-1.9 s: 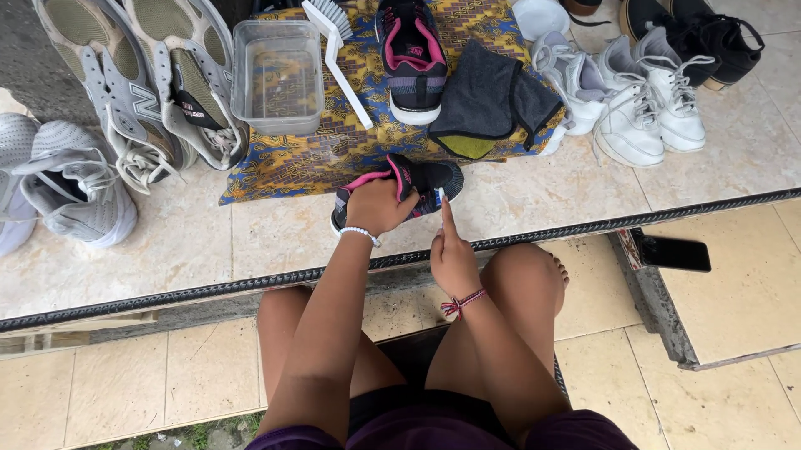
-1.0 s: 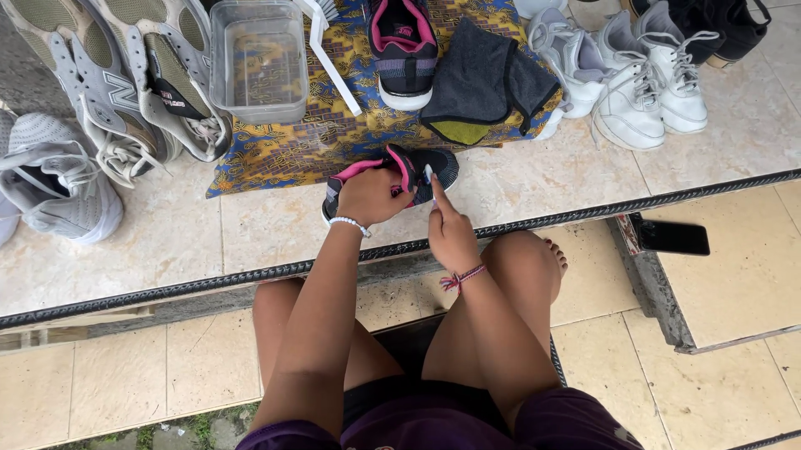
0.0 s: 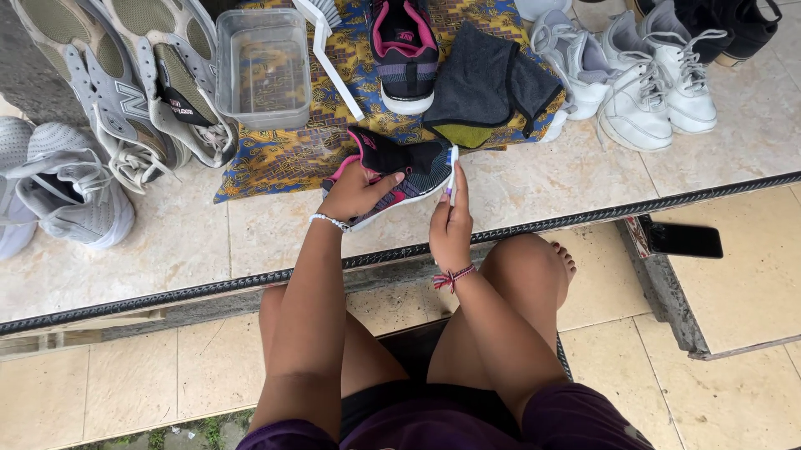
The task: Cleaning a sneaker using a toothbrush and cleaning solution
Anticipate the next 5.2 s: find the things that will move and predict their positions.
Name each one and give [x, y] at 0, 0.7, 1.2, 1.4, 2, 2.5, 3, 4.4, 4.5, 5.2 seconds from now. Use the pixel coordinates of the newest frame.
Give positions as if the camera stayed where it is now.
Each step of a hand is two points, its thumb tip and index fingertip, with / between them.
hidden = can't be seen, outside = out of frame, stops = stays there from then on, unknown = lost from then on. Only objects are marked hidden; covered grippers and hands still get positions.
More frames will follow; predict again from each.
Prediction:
purple and white toothbrush: [452, 185] [447, 176] [442, 183] [428, 189] [428, 185] [430, 192] [440, 186] [426, 207] [422, 216] [450, 184]
left hand: [390, 180]/[395, 168] [383, 176]/[389, 168] [382, 175]/[389, 166] [382, 174]/[388, 166] [408, 193]/[399, 201] [410, 197]/[401, 202] [405, 197]/[398, 202] [403, 199]/[398, 202] [400, 200]/[394, 203] [407, 193]/[398, 201]
right hand: [447, 201]/[459, 165] [444, 185]/[460, 148] [437, 198]/[451, 159] [427, 206]/[429, 172] [430, 212]/[426, 173] [433, 219]/[429, 182] [442, 212]/[440, 176] [429, 220]/[425, 194] [422, 234]/[418, 208] [448, 200]/[448, 173]

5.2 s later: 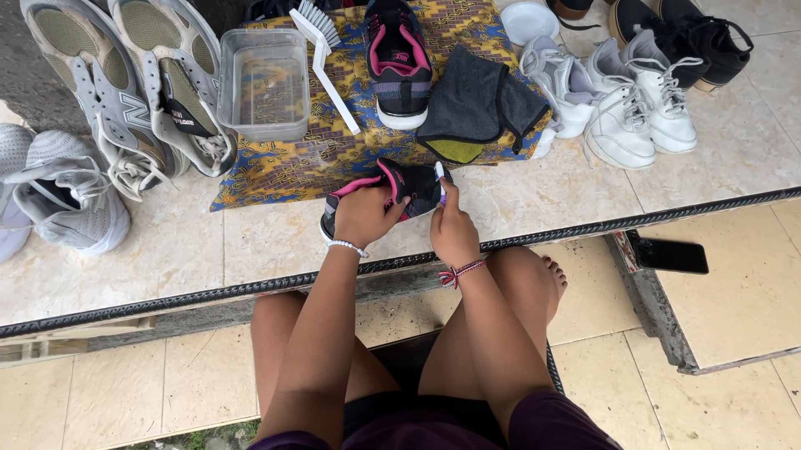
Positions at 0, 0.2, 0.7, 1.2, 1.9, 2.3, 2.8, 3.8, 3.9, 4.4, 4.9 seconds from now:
black and pink sneaker: [389, 195] [389, 194] [388, 192] [390, 188] [379, 198] [378, 186] [358, 187] [365, 175] [365, 172] [379, 178] [381, 181]
purple and white toothbrush: [442, 194] [418, 221] [426, 210] [449, 200] [416, 200] [386, 163] [297, 98] [373, 163] [374, 162] [372, 167] [389, 179]
left hand: [400, 202]/[391, 211] [400, 202]/[389, 211] [400, 200]/[387, 211] [398, 190]/[382, 207] [383, 210]/[362, 190] [373, 192]/[366, 179] [359, 182]/[347, 193] [343, 176]/[340, 177] [343, 176]/[338, 177] [348, 185]/[348, 185] [340, 178]/[347, 196]
right hand: [440, 210]/[440, 183] [418, 239]/[415, 212] [427, 227]/[423, 200] [447, 215]/[449, 187] [422, 219]/[409, 187] [399, 183]/[390, 161] [321, 110]/[313, 99] [387, 166]/[382, 160] [386, 165]/[380, 160] [390, 185]/[362, 162] [404, 209]/[386, 171]

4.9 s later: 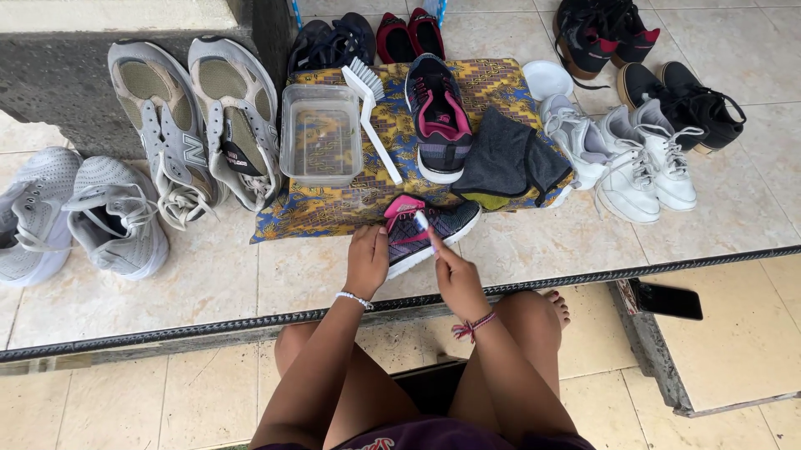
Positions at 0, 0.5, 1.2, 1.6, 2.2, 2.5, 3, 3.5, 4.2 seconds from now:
purple and white toothbrush: [431, 236] [411, 251] [426, 245] [449, 243] [419, 269] [411, 276] [406, 260] [417, 255] [456, 243]
left hand: [383, 229]/[386, 245] [391, 231]/[391, 247] [391, 233]/[392, 244] [388, 233]/[393, 247] [383, 231]/[383, 258] [375, 236]/[382, 228] [383, 237]/[380, 225] [374, 239]/[372, 227] [392, 248]/[384, 239]
right hand: [442, 263]/[428, 229] [423, 275]/[407, 244] [434, 269]/[423, 237] [458, 271]/[447, 235] [434, 290]/[415, 264] [433, 287]/[406, 267] [418, 278]/[396, 252] [432, 275]/[409, 250] [470, 263]/[454, 236]

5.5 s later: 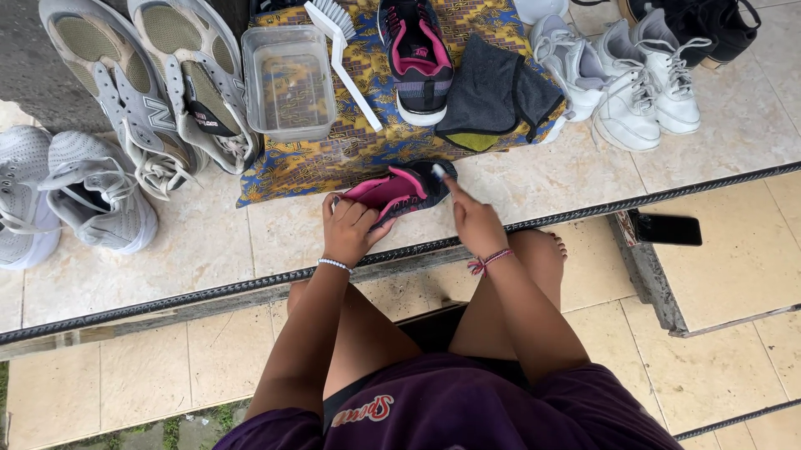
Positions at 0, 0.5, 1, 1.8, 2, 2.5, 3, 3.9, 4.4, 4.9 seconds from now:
purple and white toothbrush: [448, 185] [444, 191] [467, 185] [349, 107] [322, 92] [345, 126] [387, 209] [381, 226] [414, 231] [428, 202]
left hand: [390, 217]/[373, 218] [389, 217]/[354, 192] [381, 230]/[342, 179] [376, 201]/[347, 168] [373, 199]/[360, 173] [384, 217]/[359, 181] [354, 211]/[358, 186] [384, 220]/[359, 193] [358, 210]/[360, 197] [368, 212]/[360, 197]
right hand: [463, 206]/[443, 178] [457, 216]/[440, 187] [469, 199]/[457, 176] [373, 125]/[366, 104] [345, 99]/[338, 96] [365, 133]/[353, 124] [409, 221]/[395, 212] [401, 238]/[394, 235] [435, 242]/[424, 238] [441, 217]/[434, 209]

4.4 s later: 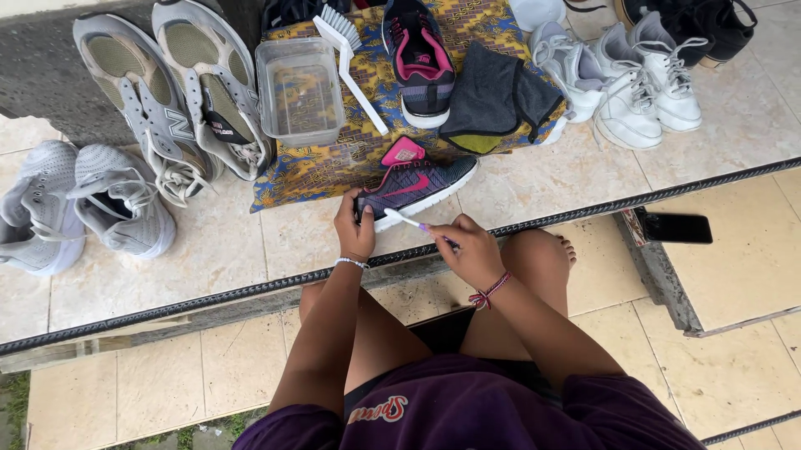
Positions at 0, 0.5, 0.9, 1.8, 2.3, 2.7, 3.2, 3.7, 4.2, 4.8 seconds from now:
purple and white toothbrush: [419, 225] [432, 197] [423, 205] [475, 206] [480, 186] [466, 188] [479, 185] [459, 205] [477, 191] [465, 189]
left hand: [364, 208]/[366, 195] [374, 209]/[366, 195] [382, 210]/[365, 194] [410, 222]/[388, 202] [408, 223]/[387, 203] [407, 219]/[387, 199] [403, 223]/[385, 201] [404, 220]/[386, 198] stops
right hand: [440, 236]/[429, 232] [445, 211]/[437, 203] [438, 218]/[426, 210] [477, 210]/[470, 199] [484, 201]/[480, 190] [469, 207]/[469, 189] [479, 206]/[481, 171] [459, 221]/[457, 188] [473, 207]/[478, 174] [465, 216]/[468, 181]

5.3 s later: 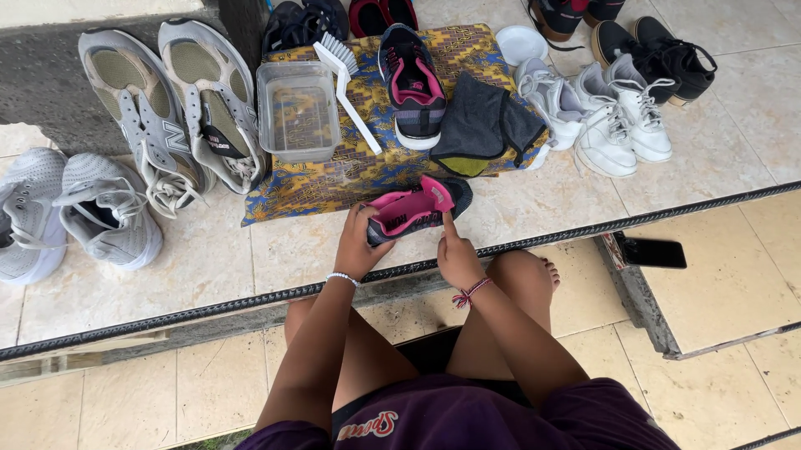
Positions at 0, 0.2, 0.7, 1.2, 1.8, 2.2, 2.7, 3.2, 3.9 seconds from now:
black and pink sneaker: [417, 209] [415, 211] [418, 208] [417, 207] [418, 207] [419, 207] [421, 206] [412, 211] [398, 202]
purple and white toothbrush: [447, 222] [466, 207] [449, 214] [429, 223] [431, 218] [447, 214] [441, 219] [421, 178] [313, 127]
left hand: [396, 238]/[379, 213] [397, 238]/[378, 214] [403, 222]/[395, 195] [412, 236]/[390, 188] [410, 232]/[391, 191] [410, 229]/[394, 193] [411, 225]/[396, 199] [388, 247]/[364, 204] [377, 230]/[351, 193]
right hand: [446, 241]/[445, 208] [464, 225]/[461, 193] [455, 235]/[445, 202] [440, 242]/[423, 213] [445, 235]/[429, 212] [460, 234]/[446, 205] [449, 237]/[443, 212] [431, 195]/[420, 176] [336, 134]/[330, 127]

